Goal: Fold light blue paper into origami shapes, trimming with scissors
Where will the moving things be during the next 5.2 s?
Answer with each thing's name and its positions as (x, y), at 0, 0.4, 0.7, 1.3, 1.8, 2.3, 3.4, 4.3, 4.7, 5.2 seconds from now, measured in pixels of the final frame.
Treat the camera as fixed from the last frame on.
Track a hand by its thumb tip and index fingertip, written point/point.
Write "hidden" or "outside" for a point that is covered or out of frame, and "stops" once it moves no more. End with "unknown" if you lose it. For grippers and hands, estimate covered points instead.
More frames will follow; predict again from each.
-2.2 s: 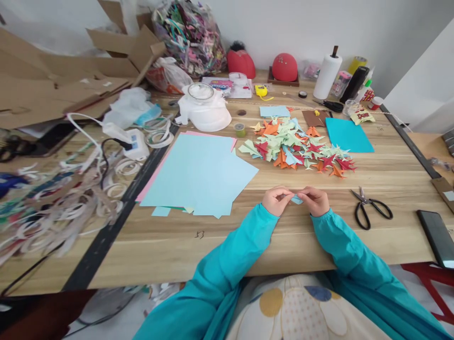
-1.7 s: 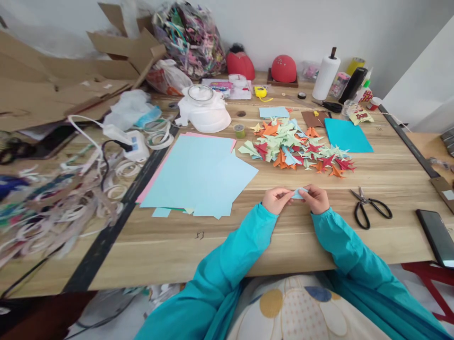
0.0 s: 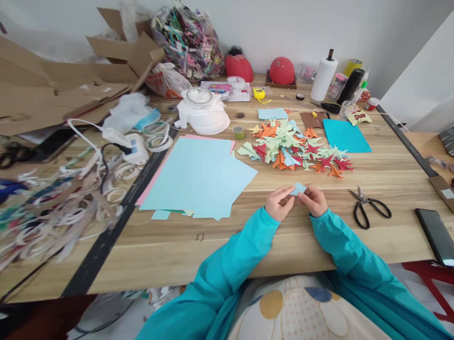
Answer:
small folded light blue origami paper: (298, 190) (296, 194) (295, 197) (294, 198) (294, 198) (293, 199) (297, 201) (296, 199) (292, 196) (290, 200)
left hand: (293, 197)/(297, 188) (293, 195)/(293, 189) (294, 194)/(292, 192) (292, 194)/(290, 193) (290, 192)/(291, 190) (296, 198)/(293, 195) (294, 195)/(294, 197) (297, 201)/(296, 190) (291, 190)/(290, 187) (292, 190)/(289, 194)

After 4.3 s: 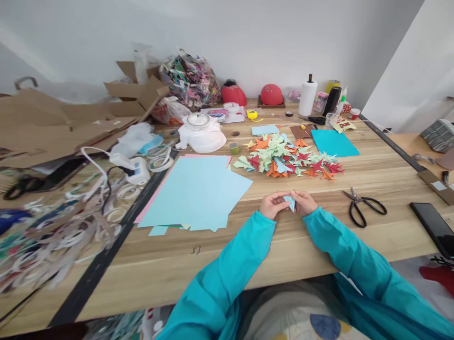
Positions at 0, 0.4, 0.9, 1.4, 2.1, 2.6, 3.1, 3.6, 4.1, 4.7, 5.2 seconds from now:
left hand: (291, 204)/(290, 193) (284, 193)/(284, 192) (285, 194)/(284, 198) (284, 192)/(283, 192) (285, 194)/(283, 201) (286, 197)/(285, 200) (283, 197)/(283, 198) (278, 196)/(282, 197) (284, 199)/(287, 196) (287, 197)/(284, 197) (285, 195)/(283, 196)

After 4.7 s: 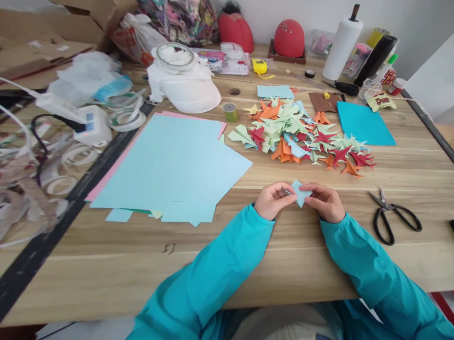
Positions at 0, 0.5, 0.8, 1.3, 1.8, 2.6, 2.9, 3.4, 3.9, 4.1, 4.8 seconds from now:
small folded light blue origami paper: (300, 194) (298, 194) (298, 192) (297, 194) (298, 202) (300, 204) (298, 211) (296, 209) (298, 209) (301, 202) (304, 201)
left hand: (300, 197)/(295, 195) (298, 194)/(293, 193) (301, 197)/(297, 191) (296, 201)/(297, 180) (299, 201)/(298, 194) (298, 198)/(303, 193) (302, 203)/(308, 200) (295, 194)/(303, 189) (299, 196)/(307, 193) (293, 187)/(299, 187) (297, 191)/(303, 191)
right hand: (305, 200)/(302, 190) (302, 201)/(300, 191) (304, 196)/(302, 190) (302, 205)/(301, 192) (302, 200)/(302, 194) (300, 199)/(302, 197) (298, 204)/(299, 202) (297, 205)/(298, 202) (296, 202)/(297, 200) (300, 198)/(303, 196) (302, 196)/(306, 193)

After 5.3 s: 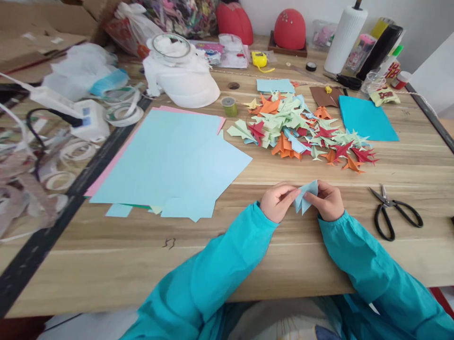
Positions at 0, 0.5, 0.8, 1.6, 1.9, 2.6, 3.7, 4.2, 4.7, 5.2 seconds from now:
small folded light blue origami paper: (306, 197) (303, 199) (304, 200) (301, 205) (301, 208) (303, 204) (299, 205) (303, 205) (298, 210) (300, 208)
left hand: (301, 191)/(302, 196) (301, 194)/(301, 195) (300, 195)/(304, 189) (303, 202)/(308, 198) (308, 206)/(309, 203) (300, 201)/(311, 194) (296, 195)/(302, 198) (302, 198)/(303, 196) stops
right hand: (303, 194)/(305, 191) (301, 195)/(305, 192) (301, 197)/(304, 192) (297, 202)/(297, 196) (295, 205)/(296, 200) (298, 203)/(299, 196) (295, 204)/(296, 198) (298, 203)/(301, 197) (293, 208)/(295, 207) (297, 205)/(299, 201)

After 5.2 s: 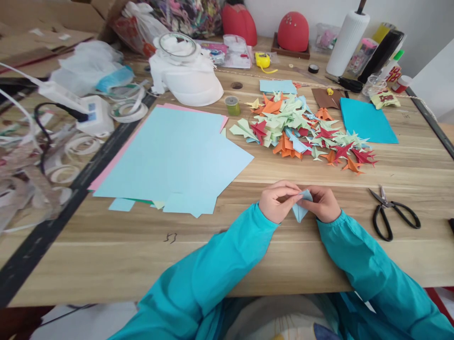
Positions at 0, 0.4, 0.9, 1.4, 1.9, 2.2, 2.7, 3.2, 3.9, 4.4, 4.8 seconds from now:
small folded light blue origami paper: (300, 206) (298, 208) (299, 204) (298, 190) (297, 191) (296, 191) (298, 196) (300, 199) (300, 211) (303, 208) (303, 203)
left hand: (303, 197)/(304, 196) (304, 197)/(308, 197) (297, 189)/(302, 189) (295, 186)/(293, 181) (296, 187)/(293, 183) (296, 187)/(293, 183) (299, 190)/(298, 186) (302, 196)/(302, 185) (298, 201)/(303, 201) (297, 194)/(297, 192) (295, 184)/(294, 189)
right hand: (297, 203)/(299, 199) (294, 204)/(297, 205) (296, 201)/(299, 200) (316, 183)/(304, 185) (305, 191)/(301, 190) (304, 192)/(300, 191) (298, 196)/(297, 196) (300, 198)/(304, 200) (300, 209)/(298, 201) (303, 205)/(300, 197) (303, 201)/(301, 193)

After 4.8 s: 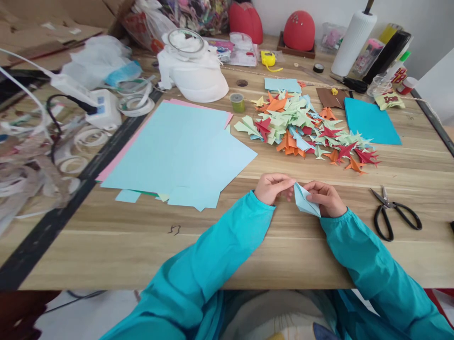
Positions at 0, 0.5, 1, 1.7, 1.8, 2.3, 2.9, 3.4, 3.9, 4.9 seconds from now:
small folded light blue origami paper: (305, 200) (300, 201) (298, 199) (297, 200) (297, 202) (296, 201) (297, 199) (304, 189) (302, 191) (302, 196)
left hand: (298, 181)/(296, 186) (308, 195)/(302, 190) (306, 189)/(302, 191) (297, 178)/(300, 186) (301, 183)/(300, 186) (297, 179)/(297, 189) (304, 185)/(296, 192) (304, 190)/(300, 180) (301, 187)/(297, 183) (303, 191)/(298, 182)
right hand: (306, 198)/(303, 191) (301, 198)/(301, 192) (300, 195)/(303, 195) (298, 196)/(303, 196) (298, 197)/(303, 196) (297, 198)/(301, 197) (298, 198)/(302, 196) (305, 188)/(307, 186) (307, 188)/(305, 180) (304, 192)/(307, 196)

